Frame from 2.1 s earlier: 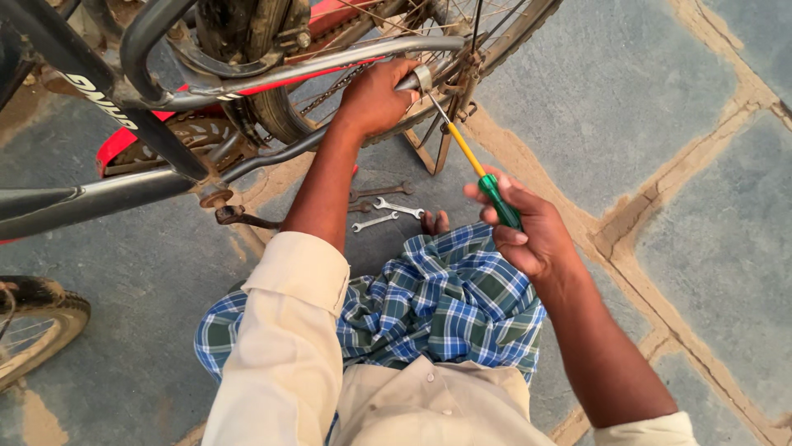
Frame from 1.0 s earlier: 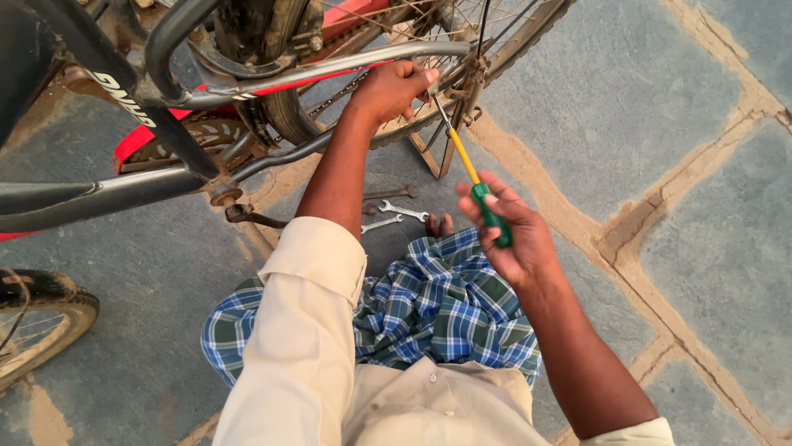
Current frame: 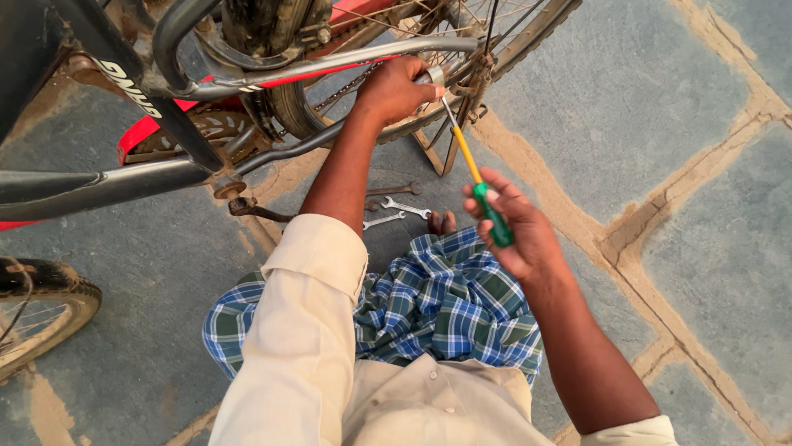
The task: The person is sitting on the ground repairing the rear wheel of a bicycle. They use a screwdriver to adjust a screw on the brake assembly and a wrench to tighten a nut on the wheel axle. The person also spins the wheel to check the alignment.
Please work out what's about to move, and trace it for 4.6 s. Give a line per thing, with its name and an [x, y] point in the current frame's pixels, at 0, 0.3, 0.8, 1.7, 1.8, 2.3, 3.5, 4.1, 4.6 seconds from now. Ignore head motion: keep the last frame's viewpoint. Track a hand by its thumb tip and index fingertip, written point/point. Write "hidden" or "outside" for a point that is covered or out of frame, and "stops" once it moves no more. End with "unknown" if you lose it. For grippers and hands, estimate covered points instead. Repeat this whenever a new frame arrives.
green and yellow screwdriver: [475, 173] [472, 175] [485, 162] [481, 162] [479, 165] [479, 164] [475, 169] [419, 214] [385, 226]
left hand: [442, 93]/[433, 80] [442, 95]/[433, 78] [433, 98]/[440, 75] [430, 97]/[431, 70] [429, 97]/[430, 73] [430, 73]/[430, 89] [437, 89]/[433, 82] [438, 103]/[426, 77] [441, 95]/[423, 68]
right hand: [491, 196]/[481, 172] [486, 195]/[471, 175] [495, 187]/[495, 156] [485, 195]/[487, 171] [485, 192]/[490, 167] [489, 191]/[493, 164] [485, 187]/[480, 178] [434, 226]/[429, 214] [405, 227]/[395, 221]

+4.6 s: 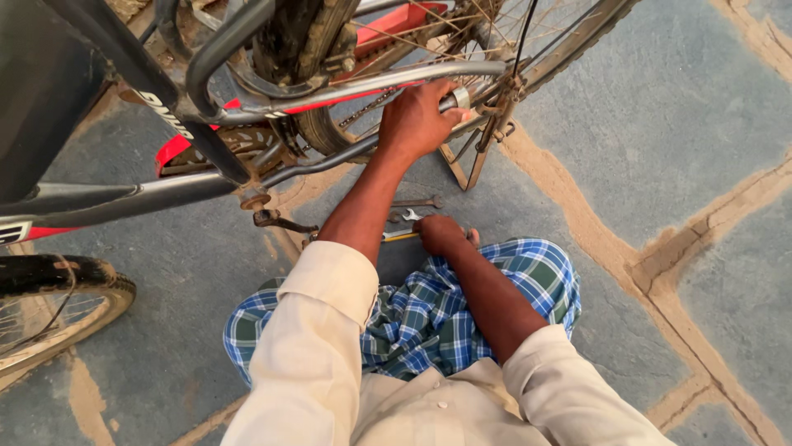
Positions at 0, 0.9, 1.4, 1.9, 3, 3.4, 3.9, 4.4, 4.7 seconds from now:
green and yellow screwdriver: [406, 235] [441, 219] [441, 219] [441, 219] [428, 224] [424, 227] [459, 208] [430, 238] [430, 238]
left hand: [469, 114]/[453, 85] [462, 124]/[455, 93] [455, 124]/[455, 98] [472, 113]/[448, 107] [477, 113]/[463, 85] [480, 115]/[465, 89] [468, 130]/[464, 103] [475, 119]/[465, 92] [472, 122]/[466, 90]
right hand: [426, 238]/[416, 231] [507, 131]/[536, 118] [473, 123]/[521, 93] [471, 113]/[477, 75] [445, 226]/[446, 211] [445, 219]/[442, 213] [489, 231]/[470, 204] [439, 210]/[431, 202] [448, 211]/[444, 199]

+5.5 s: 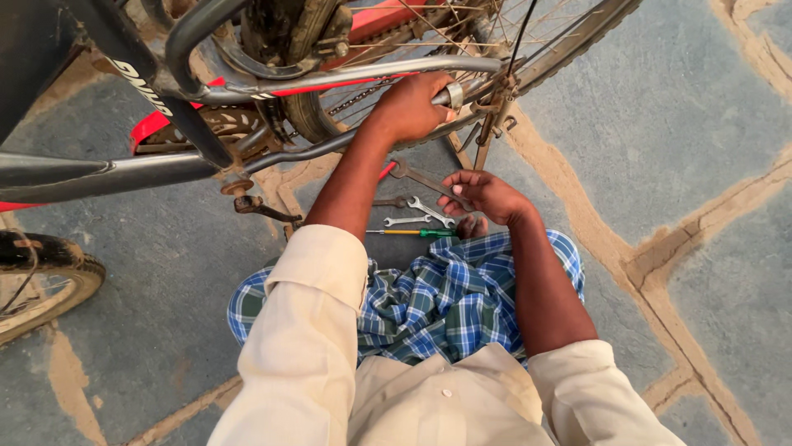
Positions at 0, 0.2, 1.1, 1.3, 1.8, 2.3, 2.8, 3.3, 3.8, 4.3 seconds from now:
large dark open-ended wrench: [433, 186] [432, 184] [517, 130] [518, 127] [519, 145] [545, 165] [543, 148] [545, 164] [527, 183] [554, 144]
right hand: [456, 189]/[445, 186] [455, 189]/[445, 185] [529, 146]/[523, 132] [526, 143]/[523, 131] [510, 164]/[522, 140] [526, 152]/[517, 151] [530, 167]/[535, 123] [498, 214]/[543, 128] [521, 178]/[498, 180] [554, 188]/[539, 134]

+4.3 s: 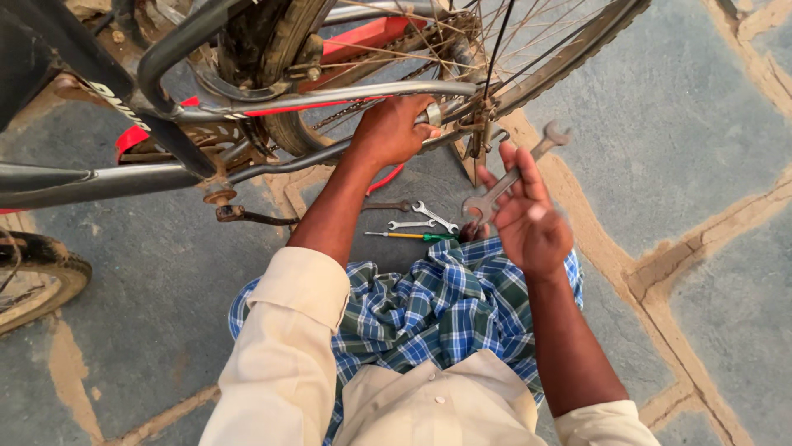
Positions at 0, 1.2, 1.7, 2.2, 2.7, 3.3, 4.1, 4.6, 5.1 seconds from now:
large dark open-ended wrench: [515, 173] [476, 142] [477, 157] [485, 152] [457, 180] [511, 160] [487, 152] [492, 165] [492, 133]
right hand: [532, 209]/[522, 152] [500, 174]/[478, 127] [485, 170]/[476, 149] [495, 164]/[491, 133] [458, 174]/[453, 159] [550, 135]/[528, 159] [521, 180]/[495, 150] [480, 156]/[479, 145] [477, 131]/[481, 133]

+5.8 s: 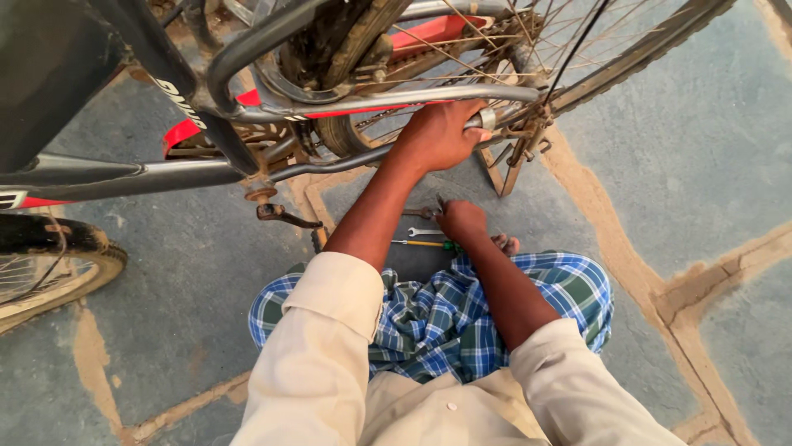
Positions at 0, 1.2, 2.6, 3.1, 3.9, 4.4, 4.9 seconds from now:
large dark open-ended wrench: [447, 217] [461, 211] [496, 208] stops
grey and red bicycle: [301, 109] [301, 109] [302, 96] [298, 98] [300, 125] [321, 137] [341, 103]
left hand: [488, 136]/[483, 105] [486, 138]/[485, 105] [472, 133]/[469, 103] [455, 141]/[457, 107] [448, 149]/[436, 131] [359, 135]/[372, 125] [384, 92]/[413, 133]
right hand: [437, 218]/[446, 214] [456, 210]/[459, 205] unknown

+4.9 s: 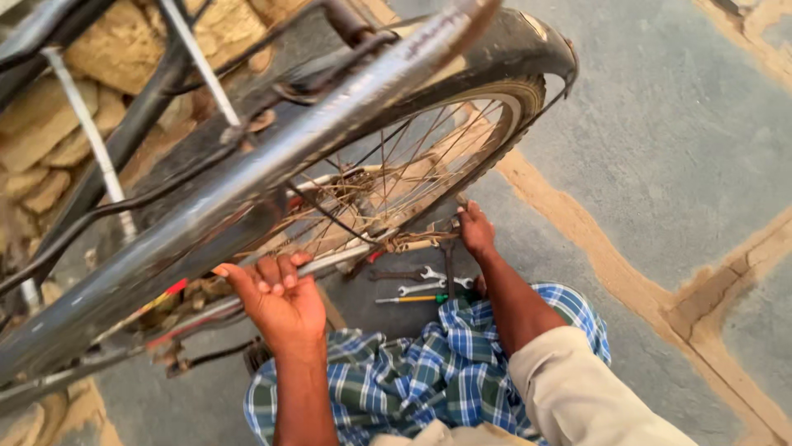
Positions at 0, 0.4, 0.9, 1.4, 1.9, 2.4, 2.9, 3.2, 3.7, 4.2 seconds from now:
grey and red bicycle: [223, 254] [230, 255] [219, 271] [212, 265] [215, 258] [179, 284] [166, 292] [162, 282] [173, 276] [170, 276]
left hand: [215, 277]/[263, 293] [225, 266]/[268, 286] [224, 269]/[269, 285] [220, 270]/[266, 287] [215, 281]/[263, 290] [349, 292]/[336, 257] [359, 285]/[337, 255] [361, 284]/[342, 248] [344, 289]/[329, 253] [347, 293]/[333, 264]
right hand: [460, 209]/[467, 201] [469, 212]/[476, 192] [471, 202]/[466, 195] [474, 207]/[464, 203] [464, 225]/[450, 221] [412, 278]/[420, 277] [402, 298]/[403, 279] [395, 308]/[396, 282] [387, 271]/[390, 266] [395, 329]/[393, 323]

